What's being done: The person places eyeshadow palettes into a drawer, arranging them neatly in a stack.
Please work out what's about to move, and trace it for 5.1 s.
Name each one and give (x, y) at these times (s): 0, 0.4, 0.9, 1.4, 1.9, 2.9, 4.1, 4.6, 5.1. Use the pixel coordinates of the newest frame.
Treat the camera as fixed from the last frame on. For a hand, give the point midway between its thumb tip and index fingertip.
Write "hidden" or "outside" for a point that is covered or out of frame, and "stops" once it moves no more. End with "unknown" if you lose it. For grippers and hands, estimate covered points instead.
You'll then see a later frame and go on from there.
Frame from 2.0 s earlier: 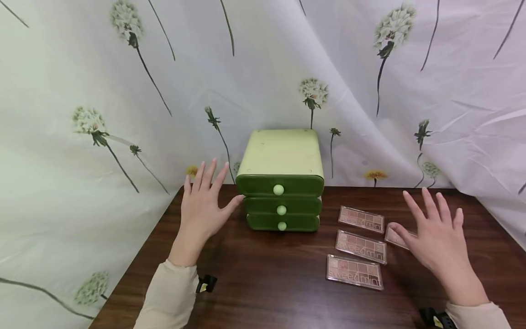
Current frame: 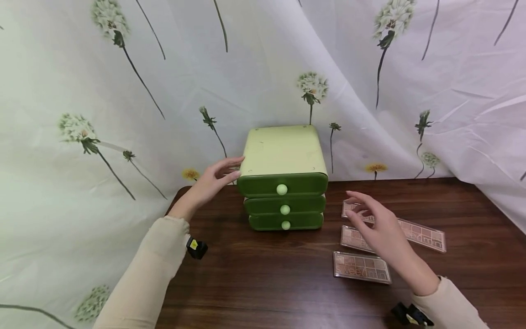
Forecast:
green drawer with round knob: (282, 184) (282, 184) (282, 184) (282, 185) (282, 185) (282, 191) (283, 195) (283, 200) (283, 202)
right hand: (335, 202) (296, 203) (278, 195) (269, 193) (268, 192) (267, 200) (269, 213) (270, 220) (271, 227)

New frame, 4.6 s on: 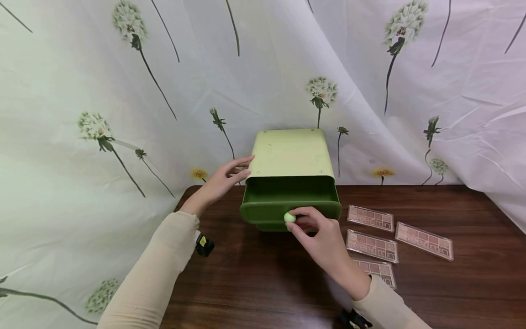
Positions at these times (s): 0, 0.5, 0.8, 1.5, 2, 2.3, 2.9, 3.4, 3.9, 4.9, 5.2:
right hand: (278, 220) (278, 227) (278, 230) (277, 237) (284, 239) (299, 244) (335, 257) (354, 264) (354, 271) (349, 273) (350, 275)

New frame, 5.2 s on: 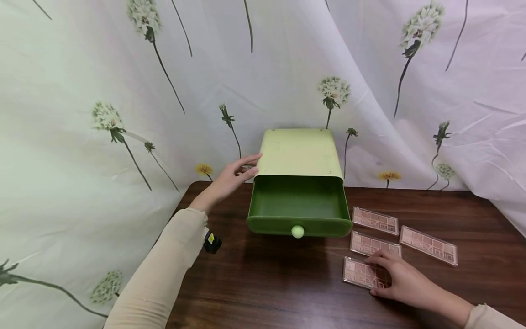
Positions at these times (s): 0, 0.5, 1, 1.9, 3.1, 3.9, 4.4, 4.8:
eyeshadow palette in clear case: (372, 275) (377, 269) (384, 258) (401, 221) (331, 197) (289, 201) (286, 206) (287, 207)
right hand: (355, 276) (363, 269) (371, 259) (389, 223) (320, 201) (277, 205) stops

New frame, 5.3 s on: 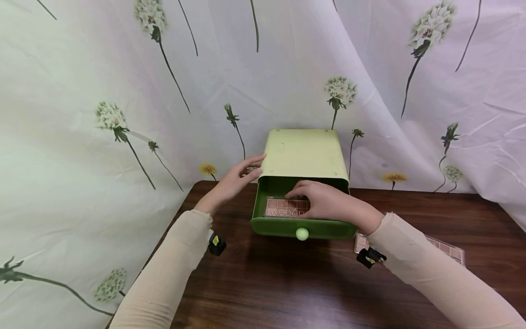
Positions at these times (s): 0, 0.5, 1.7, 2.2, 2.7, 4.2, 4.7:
right hand: (280, 209) (288, 201) (366, 229) (377, 242) (379, 250) (368, 251) (371, 248)

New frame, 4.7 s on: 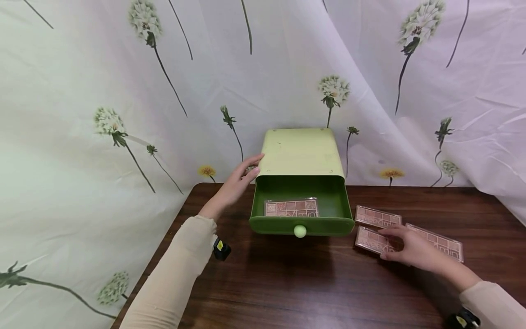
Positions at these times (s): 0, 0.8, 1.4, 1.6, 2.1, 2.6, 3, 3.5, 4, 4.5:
eyeshadow palette in clear case: (382, 245) (395, 232) (409, 224) (407, 220) (391, 209) (359, 201) (336, 197) (308, 197) (295, 201) (294, 201)
right hand: (367, 244) (381, 234) (396, 226) (396, 224) (382, 215) (351, 207) (324, 202) (298, 202) (284, 206) (282, 202)

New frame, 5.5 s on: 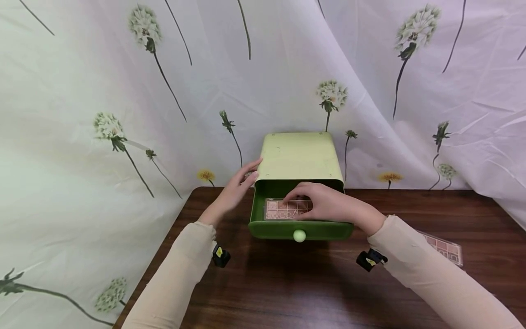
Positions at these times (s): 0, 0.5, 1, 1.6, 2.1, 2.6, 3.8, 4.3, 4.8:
right hand: (278, 213) (283, 202) (310, 194) (347, 196) (357, 207) (362, 217) (361, 220) (362, 222) (365, 221)

